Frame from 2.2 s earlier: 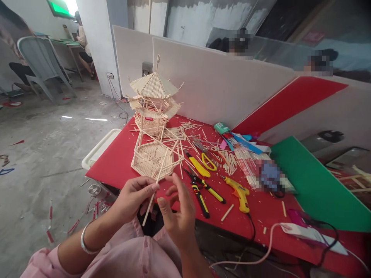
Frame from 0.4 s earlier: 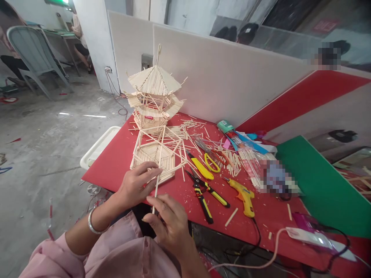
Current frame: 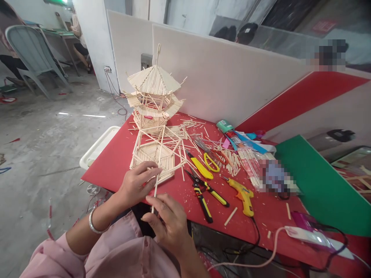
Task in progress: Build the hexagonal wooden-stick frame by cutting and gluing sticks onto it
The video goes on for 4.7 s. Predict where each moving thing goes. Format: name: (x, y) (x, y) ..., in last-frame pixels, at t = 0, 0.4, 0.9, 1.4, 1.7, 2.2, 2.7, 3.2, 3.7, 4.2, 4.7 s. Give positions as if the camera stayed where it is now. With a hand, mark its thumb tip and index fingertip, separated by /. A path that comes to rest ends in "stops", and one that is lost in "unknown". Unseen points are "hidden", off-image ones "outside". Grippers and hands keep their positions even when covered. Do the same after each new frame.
thin wooden stick: (157, 176) (157, 176) (160, 161) (161, 161) (162, 157) (160, 167) (161, 167) (161, 167) (161, 166) (161, 167) (162, 158)
left hand: (153, 176)/(162, 172) (154, 175)/(163, 171) (154, 177)/(165, 171) (162, 177)/(147, 189) (164, 176)/(159, 184) (163, 176)/(162, 181) stops
right hand: (146, 215)/(147, 199) (146, 216)/(146, 198) (154, 199)/(147, 195) (154, 198)/(147, 195) (155, 196)/(148, 195) (176, 153)/(173, 147) (167, 147)/(165, 149) stops

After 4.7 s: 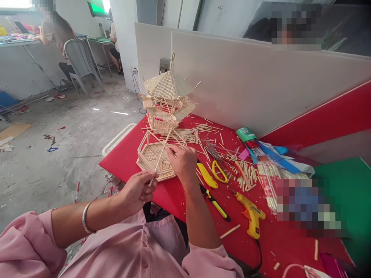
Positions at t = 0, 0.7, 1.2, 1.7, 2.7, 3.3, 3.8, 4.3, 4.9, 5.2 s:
thin wooden stick: (161, 158) (161, 157) (160, 157) (150, 146) stops
left hand: (157, 174)/(156, 178) (156, 176)/(156, 178) (157, 176)/(155, 180) (135, 150)/(134, 155) stops

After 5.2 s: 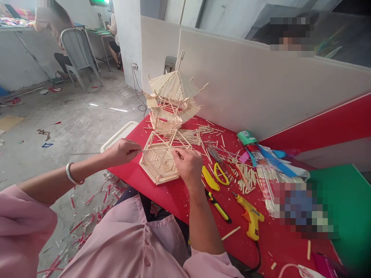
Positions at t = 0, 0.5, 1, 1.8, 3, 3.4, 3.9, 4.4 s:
thin wooden stick: (156, 149) (156, 149) (156, 149) (156, 149) (164, 159) stops
left hand: (138, 149)/(139, 155) (138, 149)/(138, 156) (138, 150)/(138, 156) (138, 150)/(139, 156) (157, 177)/(157, 179) stops

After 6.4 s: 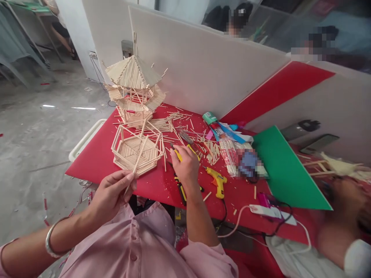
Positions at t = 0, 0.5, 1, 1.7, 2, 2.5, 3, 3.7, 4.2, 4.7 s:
thin wooden stick: (136, 164) (149, 166) (164, 167) (172, 171) (179, 173) (180, 174) (178, 173) (169, 162) (173, 172) (163, 181)
black and yellow cutting pliers: (181, 188) (181, 188) (176, 195) (171, 190) (176, 189) (180, 192) (183, 195) (190, 199) (180, 186) (177, 184)
left hand: (137, 175)/(135, 183) (148, 172)/(149, 174) (161, 176)/(160, 181) (165, 177)/(161, 186) (169, 179)/(166, 187) (172, 180)/(165, 190) (171, 179)/(166, 188) (172, 163)/(176, 168) (169, 177)/(175, 175) (159, 189)/(166, 186)
right hand: (172, 150)/(172, 145) (175, 192)/(189, 175) (190, 213)/(184, 196) (176, 212)/(174, 187) (173, 209)/(175, 188) unknown

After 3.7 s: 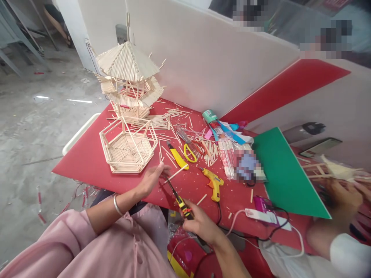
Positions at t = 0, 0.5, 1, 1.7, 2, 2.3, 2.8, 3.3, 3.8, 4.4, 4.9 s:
thin wooden stick: (162, 164) (166, 178) (158, 193) (171, 189) (157, 186) (154, 189) (154, 194) (163, 192) (163, 188) (163, 159) (164, 159)
black and yellow cutting pliers: (183, 205) (173, 189) (170, 186) stops
thin wooden stick: hidden hidden hidden (173, 190) (142, 211) (139, 215) (139, 220) (149, 207) (150, 200) (151, 188) (155, 178)
left hand: (166, 165)/(171, 169) (161, 179)/(168, 178) (150, 192)/(158, 190) (170, 189)/(172, 194) (156, 193)/(156, 200) (153, 198)/(152, 204) (157, 200)/(154, 207) (154, 202)/(154, 210) (155, 200)/(152, 209) (147, 194)/(146, 202) (150, 184)/(150, 192)
right hand: (184, 224)/(175, 207) (174, 198)/(179, 179) (158, 129)/(159, 129) (174, 189)/(175, 186) (158, 186)/(160, 174) (155, 191)/(157, 176) (157, 190)/(155, 184) (173, 182)/(171, 179) (173, 179)/(172, 178) (163, 147)/(166, 150) (171, 206)/(180, 179)

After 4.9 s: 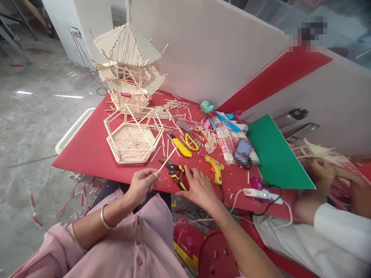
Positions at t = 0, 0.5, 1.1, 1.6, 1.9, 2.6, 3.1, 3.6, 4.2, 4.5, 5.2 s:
black and yellow cutting pliers: (177, 173) (183, 205) (177, 195) (177, 197) (178, 197) (184, 199) (185, 194) (186, 183) (182, 176) stops
thin wooden stick: (163, 164) (169, 166) (177, 171) (180, 177) (179, 176) (178, 177) (164, 179) (152, 172) (155, 169) (154, 172) (132, 215)
thin wooden stick: hidden hidden hidden hidden hidden hidden hidden hidden (202, 127) (186, 148) (134, 216)
left hand: (160, 171)/(159, 179) (167, 171)/(164, 177) (167, 182)/(168, 186) (166, 185)/(167, 192) (167, 185)/(167, 191) (168, 183)/(166, 191) (164, 175)/(162, 180) (158, 172)/(156, 175) (160, 169)/(159, 169) (158, 166)/(159, 170) (138, 214)/(145, 208)
right hand: (178, 192)/(184, 167) (189, 225)/(174, 209) (180, 212)/(179, 182) (174, 212)/(178, 181) (177, 213)/(174, 196) (182, 218)/(177, 195) (184, 207)/(183, 203) (183, 195)/(187, 180) (201, 133)/(196, 133) (194, 148)/(185, 147) (143, 201)/(137, 188)

